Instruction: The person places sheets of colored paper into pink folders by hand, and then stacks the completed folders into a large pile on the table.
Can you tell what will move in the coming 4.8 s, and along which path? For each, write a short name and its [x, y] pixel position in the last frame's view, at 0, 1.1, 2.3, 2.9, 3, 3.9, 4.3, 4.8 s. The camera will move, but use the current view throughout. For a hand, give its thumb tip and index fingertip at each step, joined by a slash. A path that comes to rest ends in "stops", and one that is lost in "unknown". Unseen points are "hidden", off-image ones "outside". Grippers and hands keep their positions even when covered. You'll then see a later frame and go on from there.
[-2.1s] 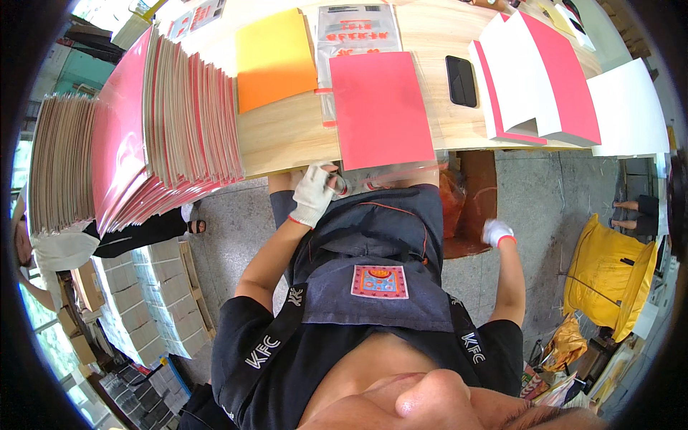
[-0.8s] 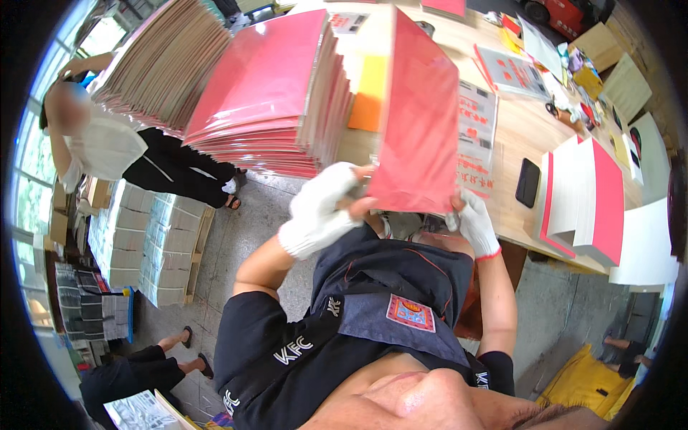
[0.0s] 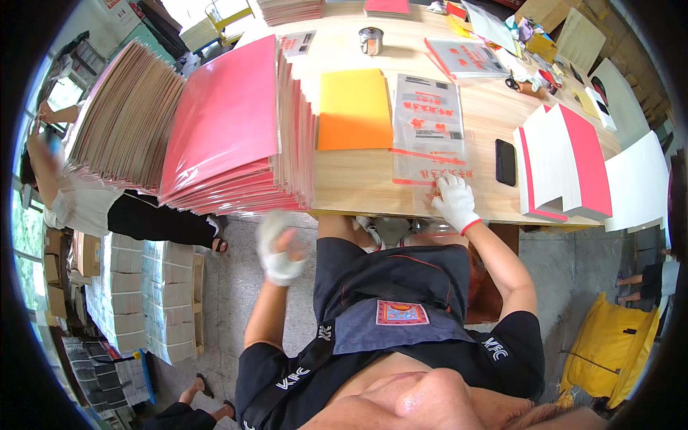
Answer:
orange paper sheet: [355, 109] [421, 57] [603, 162] [603, 162] [603, 162] [603, 162] [602, 158] [598, 167]
pink-topped set of colored sheets: [587, 159] [597, 157] [597, 157] [597, 156] [596, 153] [592, 151] [596, 161] [578, 172]
left hand: [295, 240]/[292, 224] [395, 70]/[399, 68] [487, 252]/[497, 249] [442, 257]/[451, 254] [439, 258]/[448, 255] [430, 258]/[438, 254] [428, 255]/[437, 251] [446, 224]/[456, 217]
right hand: [428, 194]/[434, 177] [584, 188]/[593, 186] [569, 194]/[577, 183] [580, 196]/[585, 181] [581, 196]/[585, 182] [588, 195]/[587, 185] [595, 213]/[600, 188] [598, 227]/[592, 226]

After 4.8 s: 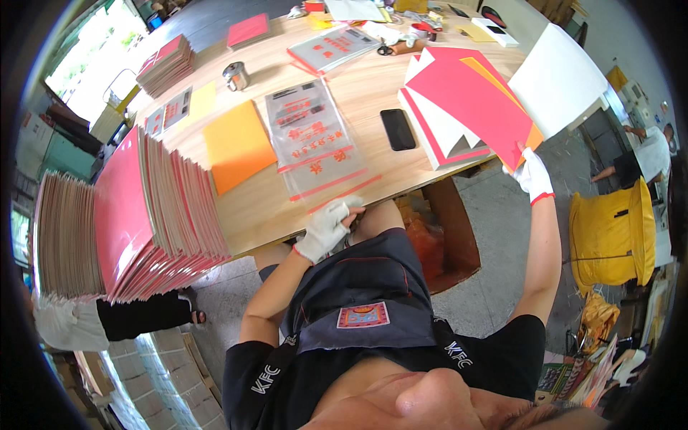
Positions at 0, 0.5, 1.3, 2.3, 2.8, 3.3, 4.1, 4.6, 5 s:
orange paper sheet: [499, 86] [366, 122] hidden hidden hidden hidden hidden hidden hidden
pink-topped set of colored sheets: [473, 102] [361, 155] [388, 206] [386, 210] [387, 203] [377, 213] [333, 179] [323, 177] [324, 178]
clear printed plastic sleeve: [312, 138] [312, 138] [308, 130] [309, 138] [310, 132] [309, 153] [336, 184] [328, 182] [328, 183]
left hand: [351, 218]/[358, 207] [300, 159]/[291, 133] [327, 183]/[316, 169] [307, 199]/[309, 187] [307, 185]/[317, 172] [353, 194]/[344, 185] [342, 241]/[348, 243] [310, 241]/[315, 240] [306, 246]/[312, 246]
right hand: [524, 144]/[518, 145] [421, 172]/[424, 168] [445, 213]/[436, 201] [437, 235]/[432, 221] [432, 231]/[427, 220] [419, 248]/[415, 238] [363, 230]/[358, 225] [337, 226]/[328, 212] [315, 246]/[316, 241]

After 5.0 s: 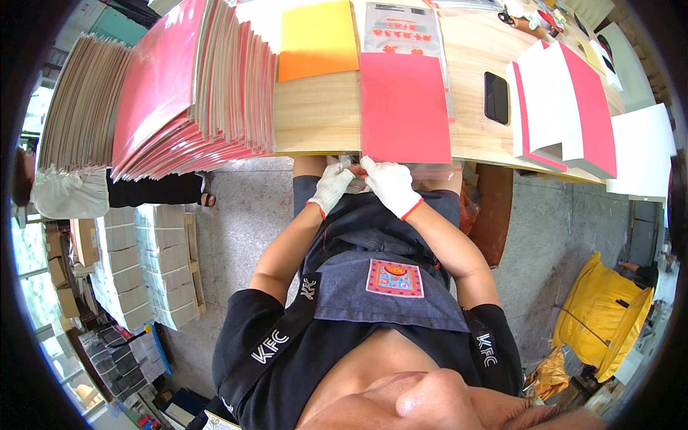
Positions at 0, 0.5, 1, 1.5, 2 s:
pink-topped set of colored sheets: [404, 107] [407, 115] [401, 118] [403, 107] [122, 53]
clear printed plastic sleeve: [404, 114] [407, 121] [401, 118] [403, 107] [122, 53]
left hand: [355, 169]/[360, 171] [349, 173]/[349, 171] [357, 170]/[356, 164] [363, 147]/[362, 136] [88, 156]/[90, 138]
right hand: [367, 174]/[371, 169] [500, 229]/[500, 228] [437, 178]/[444, 167] [447, 166]/[443, 172] [228, 62]/[233, 79]

